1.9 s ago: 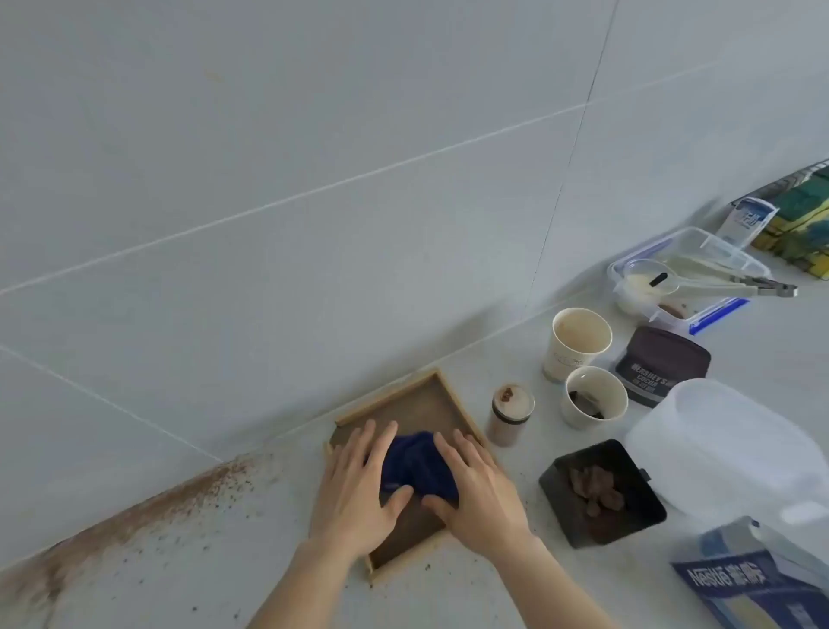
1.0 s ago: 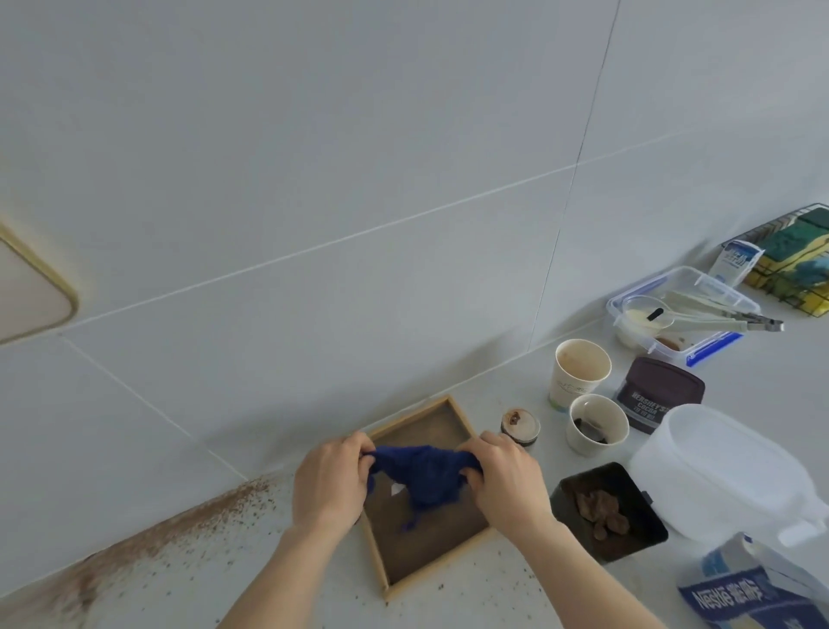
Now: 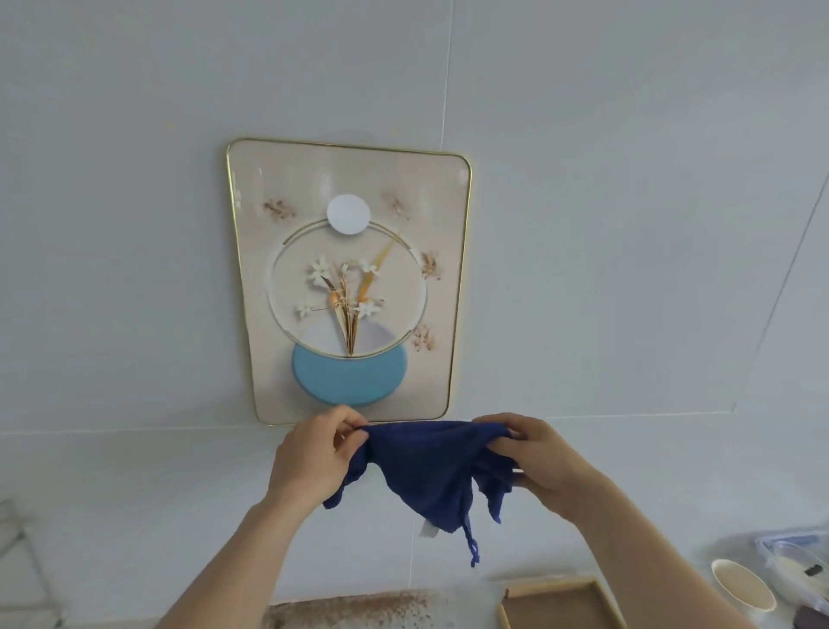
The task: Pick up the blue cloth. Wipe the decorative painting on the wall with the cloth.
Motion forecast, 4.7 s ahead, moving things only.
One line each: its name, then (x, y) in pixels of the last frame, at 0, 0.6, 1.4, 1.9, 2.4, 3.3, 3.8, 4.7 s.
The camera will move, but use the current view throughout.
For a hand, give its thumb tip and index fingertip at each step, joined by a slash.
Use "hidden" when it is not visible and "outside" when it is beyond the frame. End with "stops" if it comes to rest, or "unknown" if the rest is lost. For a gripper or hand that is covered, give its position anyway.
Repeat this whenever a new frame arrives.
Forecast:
dark blue cloth: (430, 467) (421, 408) (419, 340) (449, 326) (439, 350) (438, 279) (437, 238) (440, 200)
left hand: (357, 429)/(366, 429) (406, 382)/(414, 377) (375, 318)/(380, 279) (379, 319)/(379, 279) (380, 319)/(378, 278) (404, 308)/(376, 244) (405, 314)/(377, 248) (406, 315)/(376, 247)
right hand: (493, 445)/(472, 435) (412, 387)/(420, 366) (413, 365)/(407, 339) (467, 339)/(445, 331) (459, 367)/(437, 353) (448, 304)/(429, 273) (452, 257)/(433, 229) (451, 208)/(440, 185)

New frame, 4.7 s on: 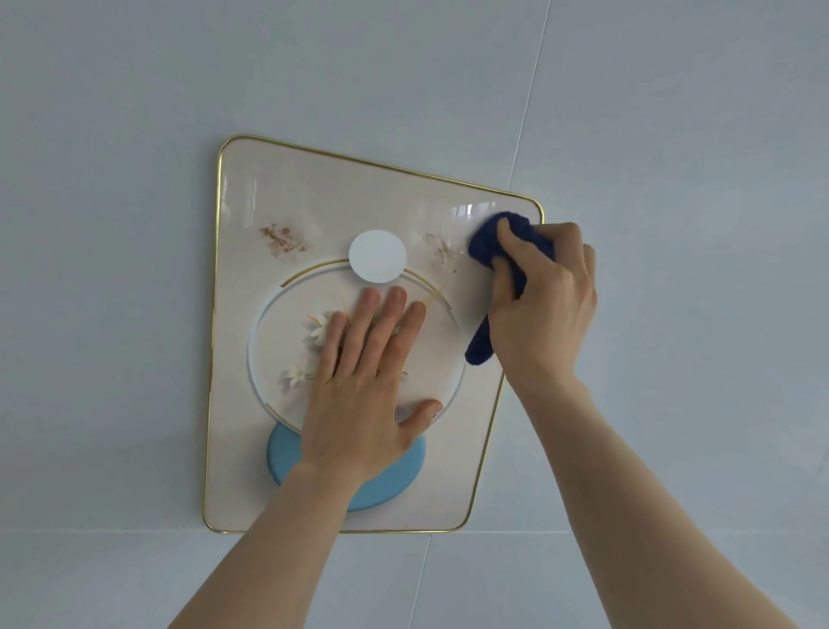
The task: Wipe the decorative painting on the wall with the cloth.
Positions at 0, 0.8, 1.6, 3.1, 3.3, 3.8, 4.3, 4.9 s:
dark blue cloth: (504, 252) (510, 345) (446, 284) (426, 304) (335, 243) (286, 233) (301, 197) (309, 249)
left hand: (434, 395)/(408, 301) (438, 396)/(408, 285) (422, 394)/(380, 267) (334, 348)/(244, 227) (312, 353)/(198, 220) stops
right hand: (513, 263)/(503, 231) (509, 353)/(498, 328) (465, 304)/(445, 274) (426, 314)/(414, 288) (351, 272)/(321, 244) (298, 257)/(274, 228) (301, 202)/(294, 201) (316, 263)/(302, 254)

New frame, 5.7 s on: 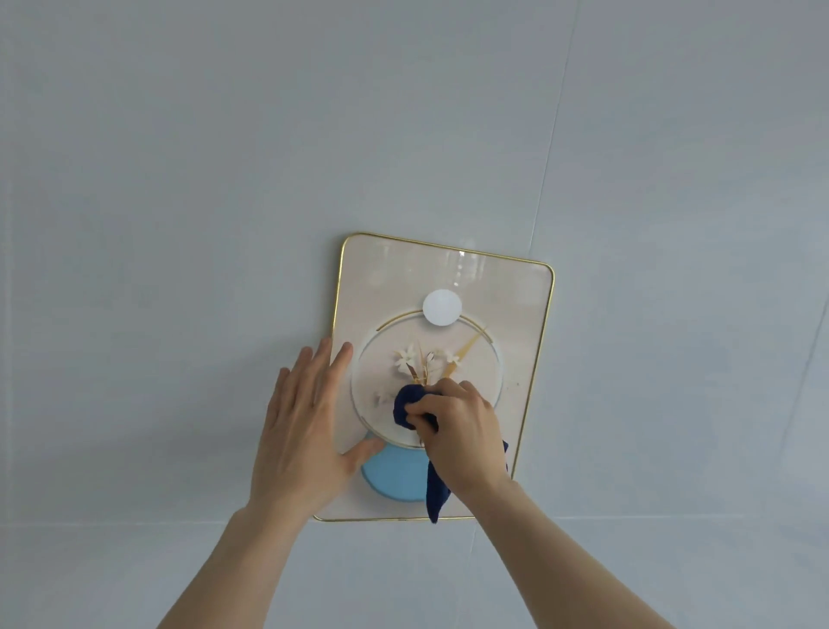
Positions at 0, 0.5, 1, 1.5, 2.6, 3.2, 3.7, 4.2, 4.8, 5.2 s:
dark blue cloth: (424, 415) (536, 400) (524, 386) (530, 462) (546, 424) (498, 392) (587, 553) (639, 585) (513, 359) (487, 389)
left hand: (381, 437)/(341, 341) (464, 444)/(454, 359) (472, 431)/(471, 352) (496, 442)/(477, 355) (517, 421)/(498, 357) (462, 429)/(461, 342) (517, 446)/(492, 372) (606, 516)/(576, 464) (475, 414)/(449, 332) (469, 414)/(447, 333)
right hand: (426, 418)/(412, 420) (540, 400)/(531, 376) (534, 400)/(518, 371) (528, 449)/(512, 440) (541, 427)/(541, 399) (519, 481)/(498, 395) (575, 542)/(559, 516) (625, 557)/(624, 526) (520, 375)/(504, 350) (506, 451)/(488, 392)

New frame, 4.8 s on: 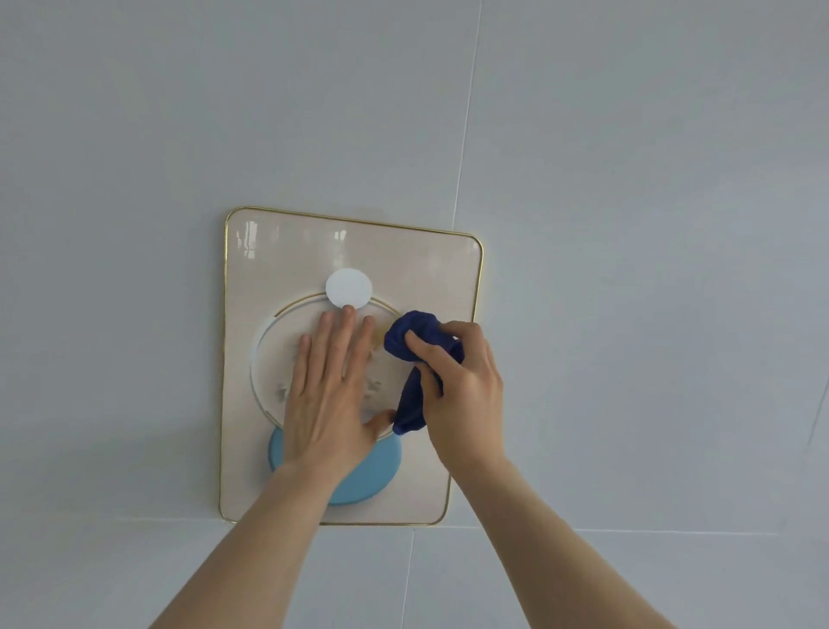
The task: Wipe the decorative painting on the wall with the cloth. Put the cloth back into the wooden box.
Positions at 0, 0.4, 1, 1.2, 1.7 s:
dark blue cloth: (422, 348) (417, 382) (521, 569) outside outside
left hand: (396, 411)/(357, 317) (391, 411)/(356, 318) (486, 497)/(472, 434) outside/(563, 580) outside
right hand: (429, 365)/(411, 337) (436, 453)/(413, 386) (522, 551)/(535, 529) outside/(598, 587) outside

